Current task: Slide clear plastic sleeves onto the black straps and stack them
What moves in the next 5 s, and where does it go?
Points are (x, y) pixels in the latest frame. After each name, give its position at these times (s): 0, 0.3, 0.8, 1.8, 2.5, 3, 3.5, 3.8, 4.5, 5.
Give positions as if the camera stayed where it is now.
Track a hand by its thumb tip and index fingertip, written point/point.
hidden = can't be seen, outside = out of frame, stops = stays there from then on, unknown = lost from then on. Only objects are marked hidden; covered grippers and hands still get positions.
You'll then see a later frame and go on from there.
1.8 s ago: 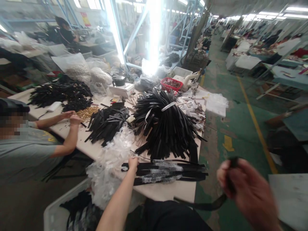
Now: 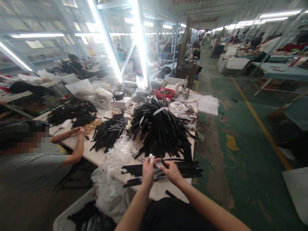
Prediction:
black strap: (167, 166) (165, 164) (172, 180) (168, 188) (178, 184) (191, 186) (191, 188) (180, 183) (178, 185) (177, 187)
clear plastic sleeve: (155, 160) (156, 160) (158, 164) (150, 154) (146, 169) (142, 163) (147, 160) (154, 161) (158, 163) (156, 157)
left hand: (155, 158)/(155, 158) (157, 158)/(159, 158) (156, 159)/(158, 157) (145, 155)/(143, 150) (130, 152)/(127, 150) unknown
right hand: (161, 166)/(160, 168) (158, 164)/(159, 168) (160, 165)/(161, 168) (161, 182)/(160, 184) (169, 185)/(167, 187) (170, 179)/(169, 179) (168, 172)/(169, 172) (165, 172)/(165, 173) unknown

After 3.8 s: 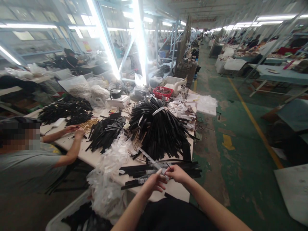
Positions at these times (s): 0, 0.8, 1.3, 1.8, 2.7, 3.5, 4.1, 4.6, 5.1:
black strap: (182, 186) (180, 189) (179, 191) (177, 193) (178, 192) (176, 192) (168, 182) (166, 178) (156, 160)
clear plastic sleeve: (154, 164) (158, 166) (156, 160) (156, 161) (156, 160) (155, 160) (148, 158) (140, 152) (139, 143)
left hand: (162, 170)/(162, 175) (158, 163)/(158, 164) (160, 161)/(162, 162) (161, 163)/(161, 162) (159, 162)/(160, 163) (158, 162)/(160, 164) (155, 161)/(154, 162) (150, 160)/(149, 162) (157, 161)/(157, 162)

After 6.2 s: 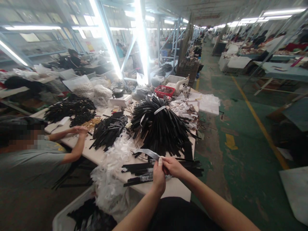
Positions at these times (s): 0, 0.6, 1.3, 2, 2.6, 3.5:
black strap: (159, 158) (160, 164) (159, 161) (158, 162) (158, 165) (167, 166)
clear plastic sleeve: (151, 154) (151, 157) (154, 157) (151, 158) (151, 160) (170, 162)
left hand: (159, 156)/(162, 157) (156, 156)/(159, 158) (160, 159)/(166, 164) (162, 161)/(165, 162) (158, 160)/(162, 160) (154, 187)/(155, 190)
right hand: (161, 162)/(163, 168) (162, 166)/(163, 173) (164, 171)/(167, 181) (164, 168)/(165, 176) (165, 171)/(167, 179) (183, 140)/(180, 139)

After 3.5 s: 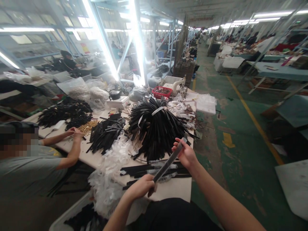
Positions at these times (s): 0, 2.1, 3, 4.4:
black strap: (166, 167) (154, 172) hidden hidden
clear plastic sleeve: (169, 163) (154, 172) hidden hidden
black strap: hidden (158, 132) (163, 149) (169, 173)
clear plastic sleeve: hidden hidden (130, 145) (161, 174)
left hand: (153, 189)/(154, 192) (145, 182)/(147, 173) (136, 148)/(136, 147) (162, 171)/(162, 170)
right hand: (181, 140)/(178, 139) (157, 136)/(159, 135) (161, 144)/(163, 141) (162, 180)/(164, 174)

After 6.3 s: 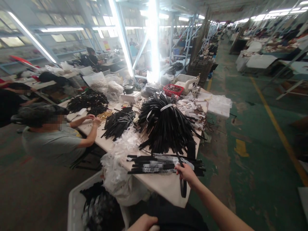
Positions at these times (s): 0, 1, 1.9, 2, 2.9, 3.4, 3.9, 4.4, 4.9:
black strap: (183, 180) (174, 173) (185, 170) (183, 169) (176, 180) (171, 171) (170, 170) (164, 169) (163, 174)
clear plastic sleeve: hidden (162, 158) (151, 152) (158, 156) (162, 161) (161, 155) (165, 157) (152, 150) (159, 158)
left hand: (157, 220)/(152, 228) (160, 149)/(161, 147) unknown
right hand: (176, 166)/(176, 169) (169, 170)/(169, 174) (176, 166)/(178, 168) (175, 166)/(176, 168) (174, 164)/(170, 169) (169, 168)/(168, 178) (168, 165)/(167, 174) (163, 168)/(163, 174) (161, 170)/(162, 177)

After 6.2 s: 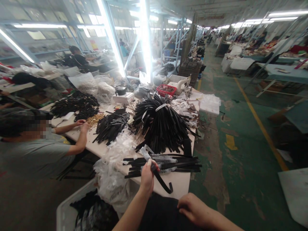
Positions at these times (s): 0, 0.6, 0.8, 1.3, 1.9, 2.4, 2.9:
black strap: (160, 178) (162, 176) (162, 172) (159, 169) (154, 163) (151, 166) (154, 157)
clear plastic sleeve: (146, 155) (150, 152) (152, 151) (144, 151) (147, 157) (140, 154) (150, 155)
left hand: (152, 160)/(155, 164) (153, 158)/(157, 161) (154, 156)/(159, 159) (152, 157)/(157, 159) (154, 162)/(160, 164) (151, 162)/(156, 162) (158, 160)/(162, 160)
right hand: (183, 213)/(179, 212) (176, 190)/(174, 188) (165, 177)/(164, 179) (162, 172)/(162, 180) (159, 172)/(158, 181) (160, 173)/(159, 182) unknown

